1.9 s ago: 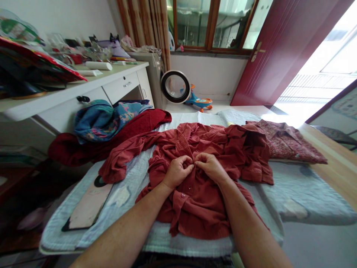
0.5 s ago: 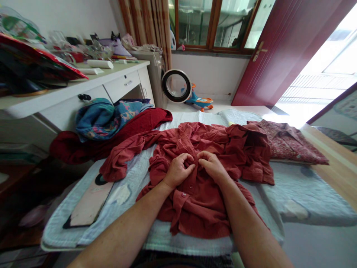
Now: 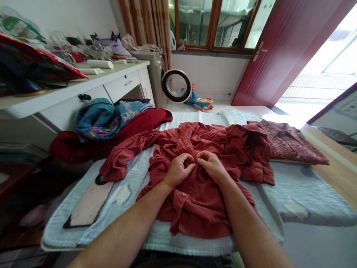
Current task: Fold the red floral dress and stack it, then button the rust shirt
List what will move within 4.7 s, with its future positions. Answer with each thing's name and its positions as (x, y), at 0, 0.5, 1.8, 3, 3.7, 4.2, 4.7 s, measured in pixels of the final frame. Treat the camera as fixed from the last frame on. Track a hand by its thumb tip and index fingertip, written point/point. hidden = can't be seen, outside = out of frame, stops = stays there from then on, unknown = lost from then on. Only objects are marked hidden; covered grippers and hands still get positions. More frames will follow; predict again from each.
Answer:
left hand: (194, 164)/(194, 162) (195, 163)/(194, 162) (196, 167)/(195, 166) (192, 163)/(188, 165) (195, 163)/(194, 162) (194, 166)/(193, 167) (192, 166)/(194, 154)

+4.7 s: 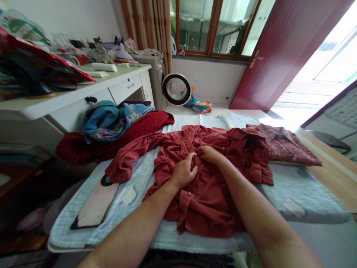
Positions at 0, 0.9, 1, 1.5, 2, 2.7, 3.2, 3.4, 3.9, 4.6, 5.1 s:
left hand: (196, 167)/(197, 156) (197, 161)/(197, 158) (198, 158)/(196, 155) (190, 155)/(189, 153) (194, 148)/(192, 149) (198, 152)/(198, 155) (197, 156)/(198, 156) (195, 155)/(196, 156) (194, 154)/(194, 156) (198, 154)/(196, 153) (197, 151)/(196, 153)
right hand: (203, 157)/(199, 157) (200, 154)/(197, 154) (200, 154)/(197, 154) stops

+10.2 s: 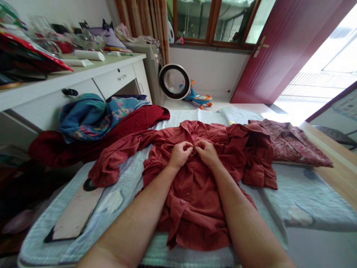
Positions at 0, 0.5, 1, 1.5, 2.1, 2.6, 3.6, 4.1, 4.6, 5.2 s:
right hand: (196, 148)/(195, 147) (193, 147)/(193, 149) (195, 149)/(195, 148) (196, 148)/(196, 146) (194, 147)/(195, 145) (194, 150)/(194, 145) (207, 140)/(203, 140) (204, 149)/(203, 148) (207, 148)/(204, 147) (204, 142)/(202, 142)

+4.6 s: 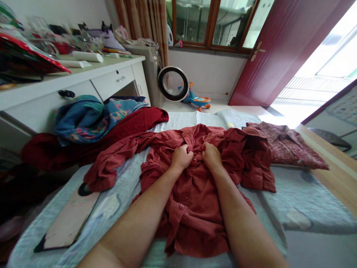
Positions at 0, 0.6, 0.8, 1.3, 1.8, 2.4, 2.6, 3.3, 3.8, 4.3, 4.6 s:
left hand: (190, 151)/(190, 153) (193, 147)/(192, 145) (191, 146)/(191, 142) (194, 148)/(195, 143) (194, 148)/(197, 144) (195, 149)/(198, 144) (195, 147)/(198, 145) (193, 148)/(193, 147) (193, 150)/(194, 150) (195, 149)/(195, 149) (194, 147)/(192, 151)
right hand: (206, 150)/(202, 150) (203, 144)/(200, 145) (202, 145)/(200, 145) (198, 148)/(195, 147) (198, 145)/(198, 144) (199, 144)/(200, 144) (198, 145)/(199, 145) (193, 147)/(194, 148) (195, 147)/(196, 147) (197, 148)/(198, 144) (196, 147)/(197, 144)

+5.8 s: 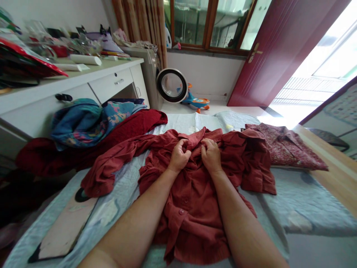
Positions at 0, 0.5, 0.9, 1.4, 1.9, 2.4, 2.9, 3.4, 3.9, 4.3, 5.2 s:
left hand: (190, 151)/(191, 142) (190, 151)/(194, 144) (197, 157)/(196, 148) (194, 149)/(194, 146) (180, 146)/(183, 136) (169, 142)/(168, 135) (174, 143)/(174, 141) (182, 146)/(186, 142) (188, 143)/(185, 140) (185, 143)/(183, 143) (170, 138)/(175, 133)
right hand: (204, 146)/(200, 142) (205, 148)/(201, 143) (205, 146)/(214, 138) (211, 149)/(214, 139) (222, 144)/(230, 132) (238, 141)/(251, 130) (227, 142)/(231, 133) (209, 143)/(204, 132) (209, 143)/(207, 138) (211, 145)/(210, 143) (217, 141)/(214, 139)

